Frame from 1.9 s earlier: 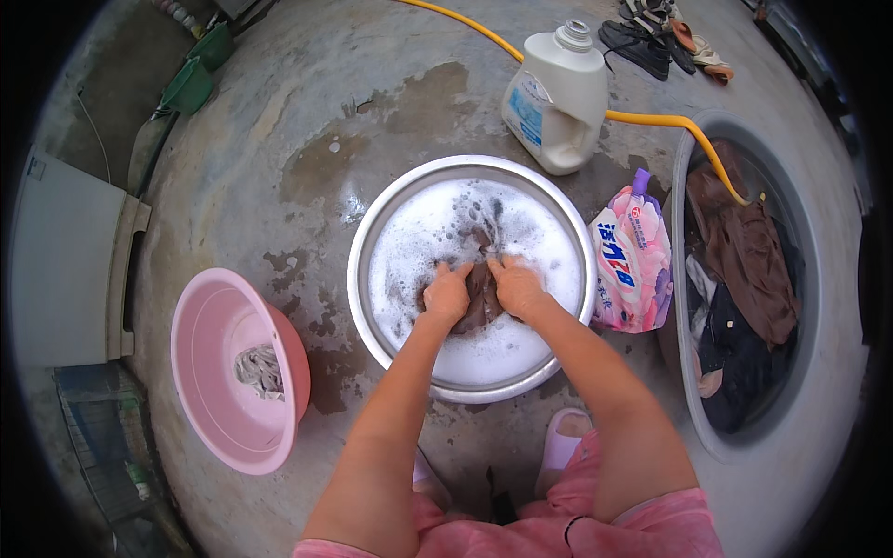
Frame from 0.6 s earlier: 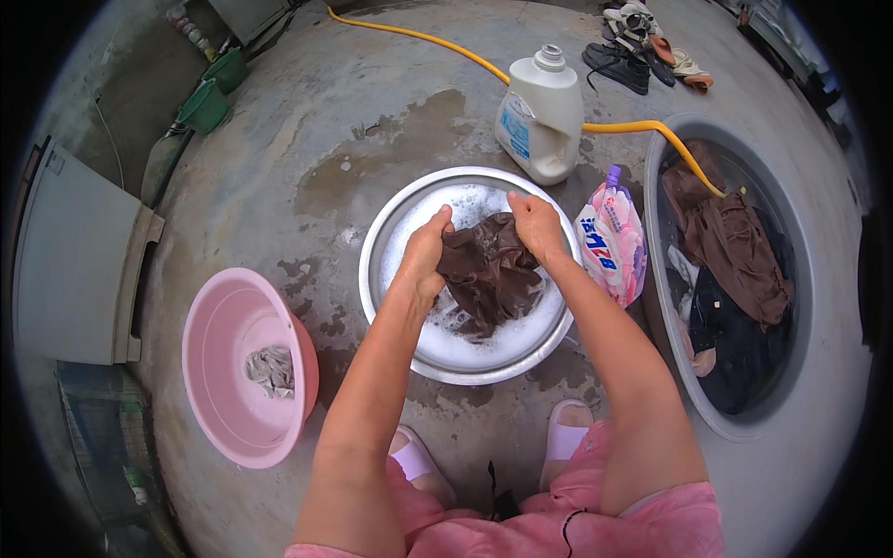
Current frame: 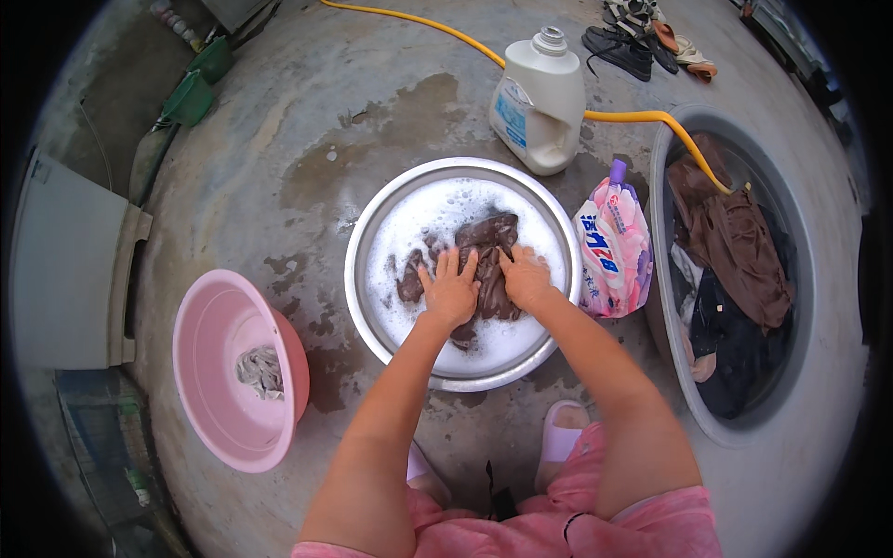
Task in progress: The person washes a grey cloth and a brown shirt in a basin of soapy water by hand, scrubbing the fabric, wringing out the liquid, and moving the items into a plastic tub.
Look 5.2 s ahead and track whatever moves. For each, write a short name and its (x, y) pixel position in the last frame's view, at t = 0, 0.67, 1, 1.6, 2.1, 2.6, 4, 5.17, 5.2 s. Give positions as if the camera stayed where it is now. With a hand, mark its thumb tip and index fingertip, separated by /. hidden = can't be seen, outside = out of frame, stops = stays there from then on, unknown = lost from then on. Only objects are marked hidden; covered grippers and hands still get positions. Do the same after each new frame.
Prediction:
brown shirt: (474, 272) (467, 290) (440, 277) (477, 271) (458, 276) (476, 291) (452, 268) (446, 250) (445, 252)
left hand: (476, 283)/(472, 254) (454, 230)/(457, 237) (387, 225)/(406, 239) (420, 201)/(443, 212) (464, 284)/(457, 248) (461, 279)/(459, 279) (434, 270)/(419, 237) (394, 150)/(411, 131) (399, 149)/(415, 128)
right hand: (510, 276)/(501, 250) (464, 217)/(462, 210) (378, 278)/(397, 258) (522, 176)/(531, 195) (482, 269)/(474, 257) (487, 229)/(491, 228) (476, 259)/(467, 240) (413, 266)/(411, 181) (413, 270)/(403, 197)

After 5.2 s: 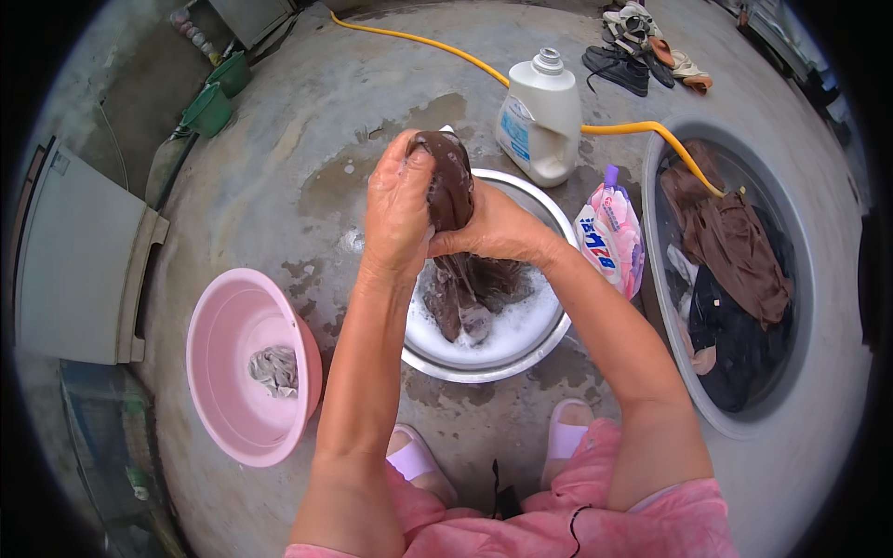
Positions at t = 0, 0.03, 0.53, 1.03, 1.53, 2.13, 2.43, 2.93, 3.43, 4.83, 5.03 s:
brown shirt: (458, 237) (457, 238) (406, 170) (404, 245) (472, 245) (455, 240) (450, 239) (453, 254) (443, 251) (459, 249) (445, 255)
left hand: (416, 150)/(429, 136) (420, 149)/(433, 133) (492, 269)/(482, 227) (404, 228)/(422, 205) (445, 244)/(451, 236) (393, 201)/(418, 193) (424, 210)/(455, 211) (459, 246)/(467, 242) (373, 217)/(410, 205) (433, 264)/(435, 243) (396, 243)/(406, 224)
right hand: (429, 251)/(428, 181) (429, 254)/(421, 194) (401, 158)/(408, 90) (404, 256)/(412, 217) (508, 203)/(521, 198) (490, 208)/(458, 218) (456, 224)/(460, 211) (459, 211)/(467, 219) (500, 213)/(466, 243) (512, 204)/(509, 218) (499, 260)/(506, 258)

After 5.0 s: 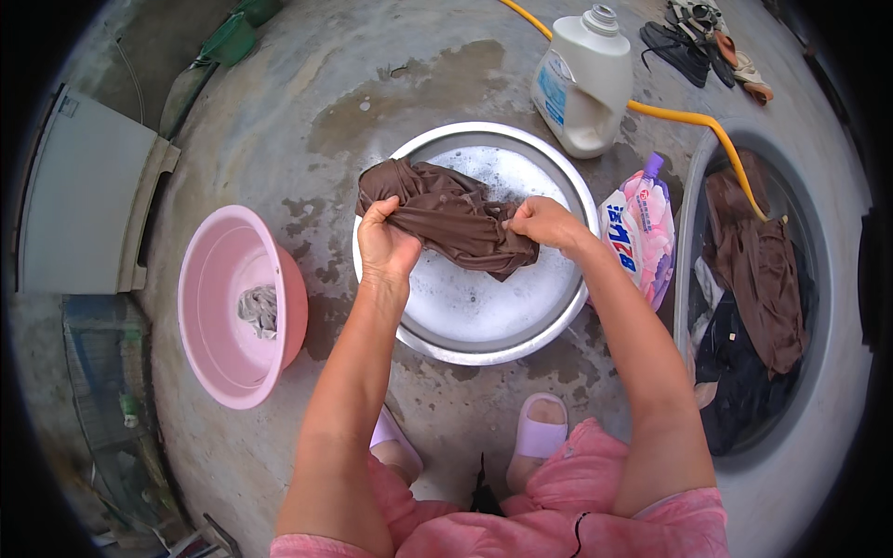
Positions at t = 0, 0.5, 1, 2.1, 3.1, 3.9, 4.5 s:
brown shirt: (446, 216) (460, 205) (433, 220) (468, 243) (467, 236) (479, 227) (454, 234)
left hand: (391, 197)/(408, 177) (399, 180)/(438, 173) (404, 179)/(428, 175) (428, 233)/(431, 240) (433, 210)/(467, 201) (445, 209)/(440, 215) (451, 246)/(424, 233)
right hand: (508, 231)/(517, 230) (493, 204)/(489, 176) (461, 215)/(465, 159) (508, 220)/(512, 198) (395, 262)/(404, 250) (548, 149)/(548, 166) (487, 267)/(487, 239)

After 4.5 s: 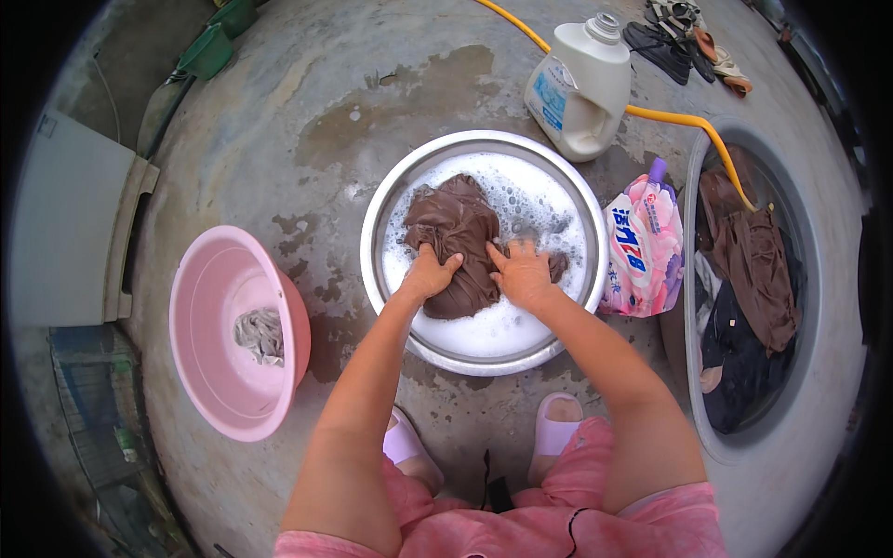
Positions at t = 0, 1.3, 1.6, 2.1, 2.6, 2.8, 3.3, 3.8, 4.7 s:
brown shirt: (460, 244) (470, 254) (491, 241) (470, 240) (469, 243) (474, 242) (449, 247) (484, 241) (460, 238)
left hand: (459, 257)/(428, 245) (456, 195)/(483, 196) (448, 178)/(472, 188) (432, 211)/(399, 205) (471, 253)/(456, 262) (450, 216)/(472, 231) (431, 216)/(460, 212) (429, 177)/(455, 179) (472, 248)/(460, 263)
right hand: (495, 275)/(493, 247) (465, 181)/(476, 183) (541, 178)/(547, 185) (507, 250)/(535, 192) (514, 240)/(513, 232) (486, 222)/(482, 215) (405, 265)/(434, 258) (534, 179)/(539, 203) (509, 258)/(494, 240)

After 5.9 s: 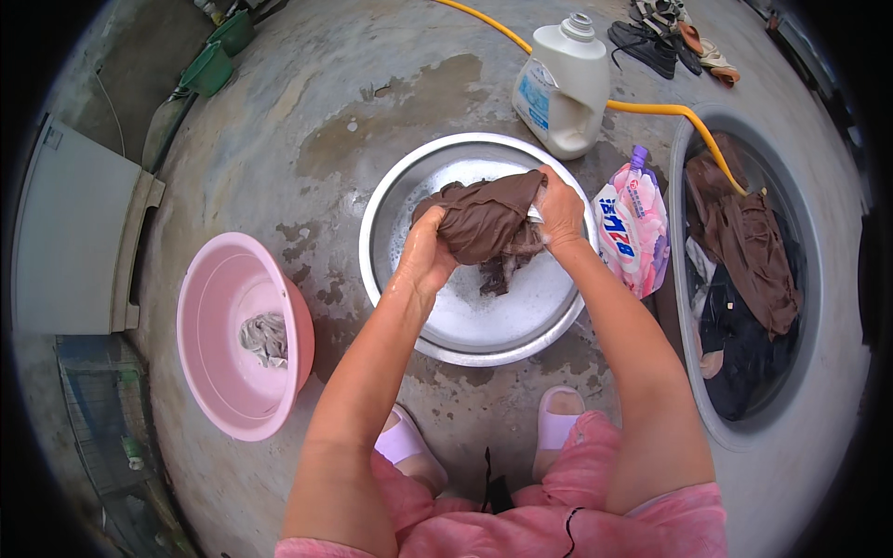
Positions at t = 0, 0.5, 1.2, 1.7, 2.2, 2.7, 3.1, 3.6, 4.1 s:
brown shirt: (486, 223) (470, 246) (474, 253) (449, 247) (495, 220) (467, 239) (450, 238) (460, 238) (464, 240)
left hand: (448, 208)/(466, 200) (423, 227)/(436, 245) (444, 218)/(478, 236) (439, 224)/(461, 220) (451, 233)/(446, 226) (432, 230)/(426, 258) (448, 229)/(442, 255) (427, 211)/(465, 213) (455, 220)/(467, 210)
right hand: (532, 189)/(535, 172) (500, 277)/(488, 257) (475, 212)/(480, 222) (425, 247)/(446, 251) (568, 163)/(560, 169) (498, 262)/(504, 206) (490, 271)/(496, 240) (403, 294)/(424, 288) (491, 188)/(500, 209)

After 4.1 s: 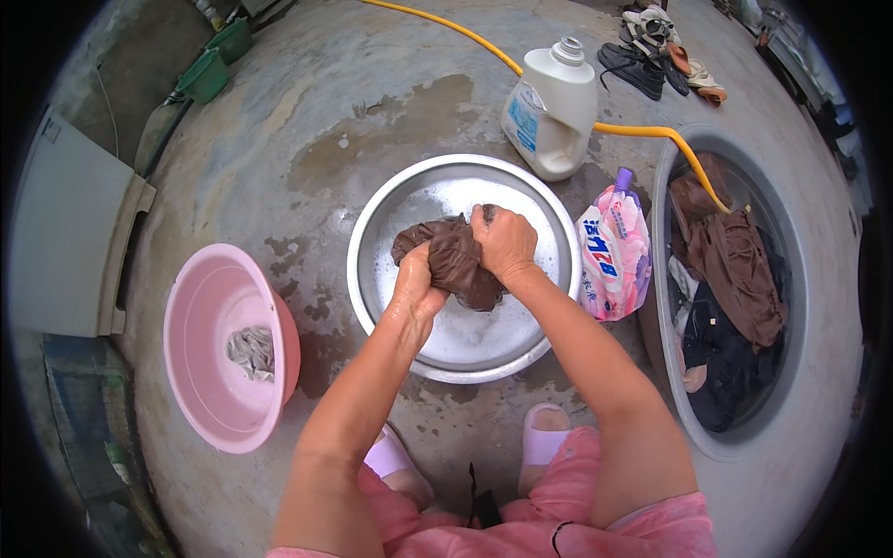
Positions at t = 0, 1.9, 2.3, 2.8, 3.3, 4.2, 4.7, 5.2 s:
brown shirt: (452, 259) (450, 262) (462, 248) (447, 255) (449, 271) (447, 252) (476, 235) (449, 261)
left hand: (444, 239)/(455, 230) (414, 229)/(446, 225) (437, 240)/(450, 233) (432, 263)/(435, 250) (440, 254)/(458, 275) (435, 235)/(464, 232) (435, 253)/(438, 237) (432, 259)/(450, 272)
right hand: (480, 208)/(488, 229) (388, 289)/(413, 291) (523, 185)/(518, 214) (483, 238)/(510, 246) (473, 300)/(484, 254) (428, 260)/(451, 260) (559, 187)/(550, 191) (493, 251)/(513, 198)

